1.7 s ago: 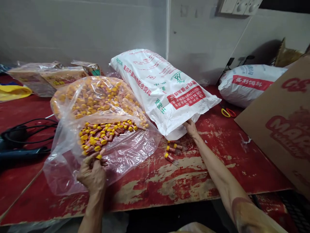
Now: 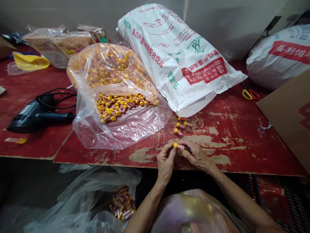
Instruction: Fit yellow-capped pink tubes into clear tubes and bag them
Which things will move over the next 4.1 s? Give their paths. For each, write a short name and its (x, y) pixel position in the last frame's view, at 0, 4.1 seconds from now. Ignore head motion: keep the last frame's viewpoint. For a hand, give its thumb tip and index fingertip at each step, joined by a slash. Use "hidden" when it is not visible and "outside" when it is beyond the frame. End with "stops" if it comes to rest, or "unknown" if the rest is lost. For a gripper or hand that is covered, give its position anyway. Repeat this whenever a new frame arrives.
right hand: (182, 151)/(177, 145) (171, 149)/(174, 148)

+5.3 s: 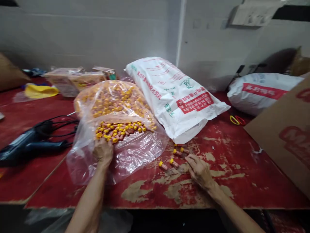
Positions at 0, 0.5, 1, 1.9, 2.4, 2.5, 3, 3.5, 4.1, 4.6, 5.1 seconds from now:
yellow-capped pink tube: hidden (153, 169) (162, 172) (169, 171) (179, 181) (179, 182) (169, 177) (161, 173) stops
yellow-capped pink tube: hidden hidden hidden hidden hidden hidden hidden hidden (139, 168) (167, 175) (178, 185)
left hand: (111, 140)/(109, 140) (155, 169)/(150, 165) (163, 173)/(160, 167) (169, 175)/(164, 168) (176, 186)/(178, 179) (177, 187)/(179, 179) (132, 169)/(136, 163) (117, 142)/(114, 142) (137, 169)/(136, 166) (163, 178)/(161, 173) (174, 188)/(175, 181)
right hand: (189, 162)/(185, 158) (194, 122)/(195, 120) (196, 123)/(196, 120) (201, 163)/(194, 157) (184, 187)/(177, 180) (183, 187)/(177, 182) (175, 189)/(176, 192) (176, 166)/(172, 159) (187, 125)/(185, 122) (187, 170)/(184, 162) (180, 187)/(176, 182)

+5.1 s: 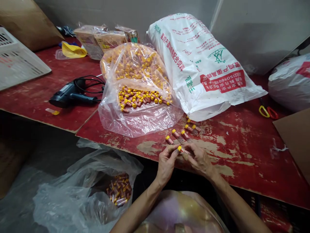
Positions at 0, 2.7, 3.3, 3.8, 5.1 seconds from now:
yellow-capped pink tube: (183, 150) (178, 124) stops
yellow-capped pink tube: hidden (158, 136) (177, 147) (174, 147) hidden
left hand: (179, 151)/(180, 147) (157, 139)/(155, 134) (175, 149)/(172, 144) (173, 150)/(170, 145) (188, 158)/(189, 160)
right hand: (184, 153)/(181, 148) (206, 108)/(205, 109) (186, 150)/(183, 146) (197, 141)/(197, 132) (200, 150)/(199, 154)

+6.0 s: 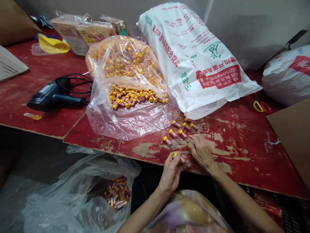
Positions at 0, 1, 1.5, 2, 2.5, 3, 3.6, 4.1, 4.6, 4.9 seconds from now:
yellow-capped pink tube: (173, 134) (173, 134) (180, 134) (175, 145) (168, 158) (165, 157) (161, 156) (105, 187) hidden hidden
yellow-capped pink tube: (167, 140) (167, 140) (167, 140) (167, 140) (167, 140) (168, 146) (170, 154) (110, 184) hidden hidden
yellow-capped pink tube: (176, 124) (176, 124) (176, 124) (176, 124) (176, 124) (176, 124) (176, 124) (176, 124) (174, 126) (179, 134)
yellow-capped pink tube: (177, 157) (172, 163) (167, 167) (171, 163) (158, 162) (155, 162) (157, 159) (97, 196) hidden hidden
yellow-capped pink tube: (183, 134) (178, 159) (173, 164) (178, 161) (164, 159) (161, 159) (161, 155) (101, 191) hidden hidden
left hand: (181, 155)/(182, 155) (179, 161)/(180, 157) (176, 164)/(179, 160) (180, 163)/(183, 157) (164, 159)/(167, 149) (164, 160)/(164, 152) (163, 157)/(163, 151) (111, 184)/(110, 180) (115, 177)/(112, 175) (150, 153)/(149, 148)
right hand: (188, 144)/(186, 140) (185, 161)/(182, 157) (182, 137)/(183, 137) (197, 146)/(197, 149) (172, 147)/(171, 145) (188, 145)/(193, 148) (172, 160)/(171, 151) (167, 150)/(165, 149) (174, 128)/(177, 128) (198, 146)/(202, 151)

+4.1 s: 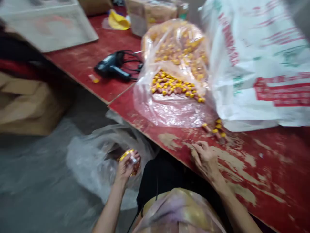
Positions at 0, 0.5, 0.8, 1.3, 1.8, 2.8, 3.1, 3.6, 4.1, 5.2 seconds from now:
yellow-capped pink tube: (207, 127) (207, 129) (211, 138) (217, 157) (204, 154) (200, 155) (202, 156) (203, 154) (201, 154) (193, 149)
yellow-capped pink tube: (217, 134) (217, 134) (217, 134) (217, 134) (216, 135) (205, 156) (207, 158) (208, 158) (203, 158) (196, 150)
yellow-capped pink tube: (225, 137) (225, 137) (225, 137) (225, 137) (226, 136) (228, 136) (224, 149) (218, 148) (207, 158) (200, 150)
yellow-capped pink tube: (219, 127) (219, 127) (219, 127) (219, 127) (219, 127) (219, 127) (219, 127) (219, 127) (225, 127) (206, 151)
left hand: (134, 154)/(134, 151) (137, 150)/(135, 147) (181, 145)/(179, 139) (221, 160)/(219, 160) (214, 157)/(207, 152) (209, 156)/(206, 150) (213, 158)/(209, 153) (213, 155)/(210, 151) (209, 155)/(209, 151) (196, 146)/(200, 142)
right hand: (196, 149)/(192, 147) (207, 130)/(209, 131) (228, 159)/(230, 166) (220, 158)/(216, 158) (220, 139)/(219, 138) (231, 142)/(232, 141) (228, 149)/(228, 153) (225, 149)/(221, 152) (228, 133)/(230, 130) (221, 141)/(217, 135)

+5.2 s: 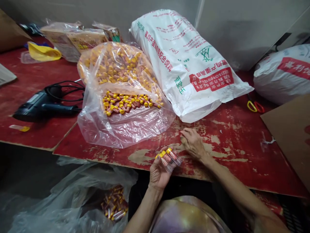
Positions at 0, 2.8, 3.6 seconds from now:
left hand: (161, 155)/(165, 149) (117, 184)/(112, 186) (177, 158)/(180, 158)
right hand: (183, 138)/(180, 134) (197, 115)/(197, 112) (182, 146)/(183, 149)

